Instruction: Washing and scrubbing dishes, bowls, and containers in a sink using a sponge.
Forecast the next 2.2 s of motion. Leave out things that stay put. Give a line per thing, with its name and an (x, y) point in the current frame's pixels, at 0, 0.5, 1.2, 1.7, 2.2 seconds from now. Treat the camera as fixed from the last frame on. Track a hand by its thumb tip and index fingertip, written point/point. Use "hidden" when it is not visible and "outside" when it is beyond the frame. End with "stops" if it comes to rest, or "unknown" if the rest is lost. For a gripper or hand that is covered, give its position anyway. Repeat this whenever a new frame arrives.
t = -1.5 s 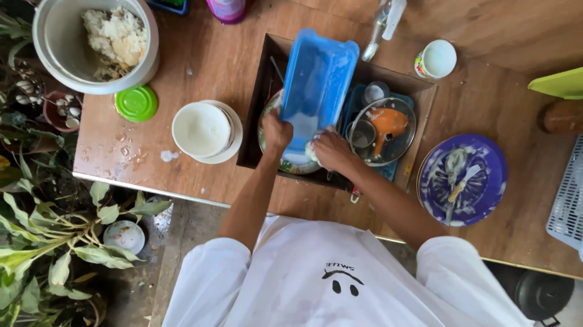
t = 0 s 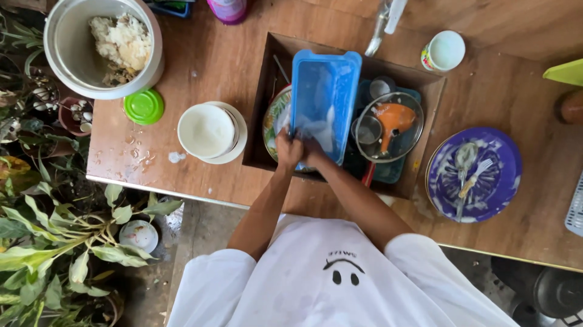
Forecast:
soapy sponge: hidden (320, 121) (317, 133) (315, 141) hidden
left hand: (298, 130)/(297, 122) (298, 133)/(297, 134) (299, 135)/(297, 134) (297, 143)/(292, 137) (298, 143)/(292, 123)
right hand: (294, 154)/(299, 148) (319, 135)/(318, 134) (295, 160)/(297, 156) (310, 160)/(312, 158) (322, 155)/(324, 158)

